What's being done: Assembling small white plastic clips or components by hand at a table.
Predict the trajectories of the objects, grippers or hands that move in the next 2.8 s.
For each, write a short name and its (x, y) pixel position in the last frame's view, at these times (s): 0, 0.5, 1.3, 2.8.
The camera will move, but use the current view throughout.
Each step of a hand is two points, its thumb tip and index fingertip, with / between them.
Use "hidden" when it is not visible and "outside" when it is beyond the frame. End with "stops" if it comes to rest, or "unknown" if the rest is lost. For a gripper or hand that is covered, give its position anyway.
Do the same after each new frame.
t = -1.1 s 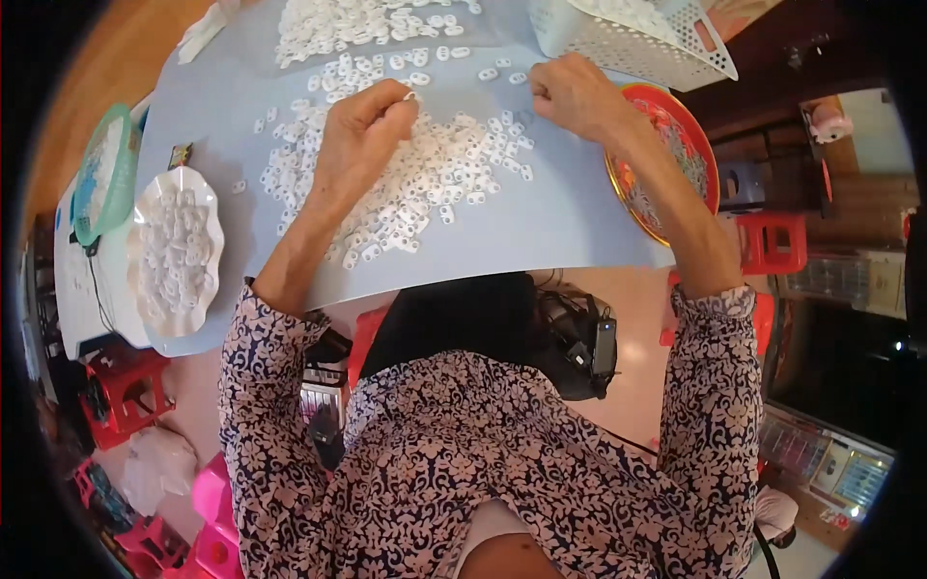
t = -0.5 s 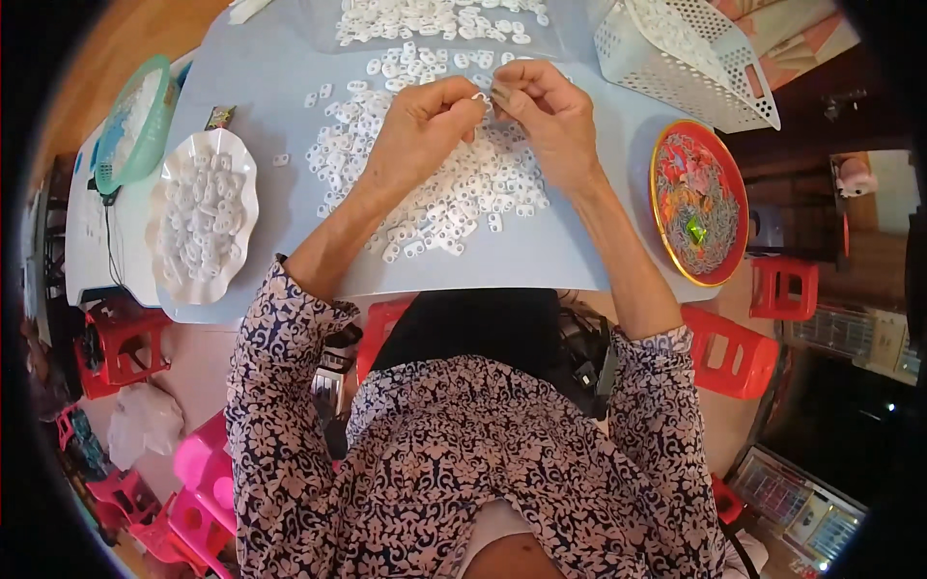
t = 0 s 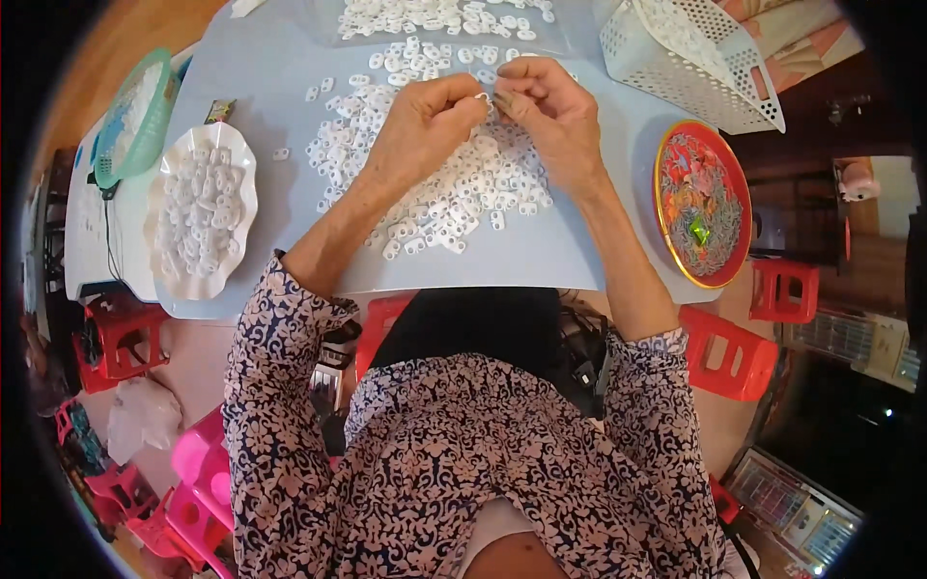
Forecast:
small bunch of metal wire pieces: (501, 100) (502, 104) (515, 86) (506, 98)
left hand: (478, 105)/(474, 125) (482, 110)/(474, 126) (485, 107)/(482, 123) (479, 99)/(482, 101)
right hand: (503, 96)/(499, 73) (506, 100)/(502, 74) (514, 88)/(507, 103) (510, 94)/(501, 85)

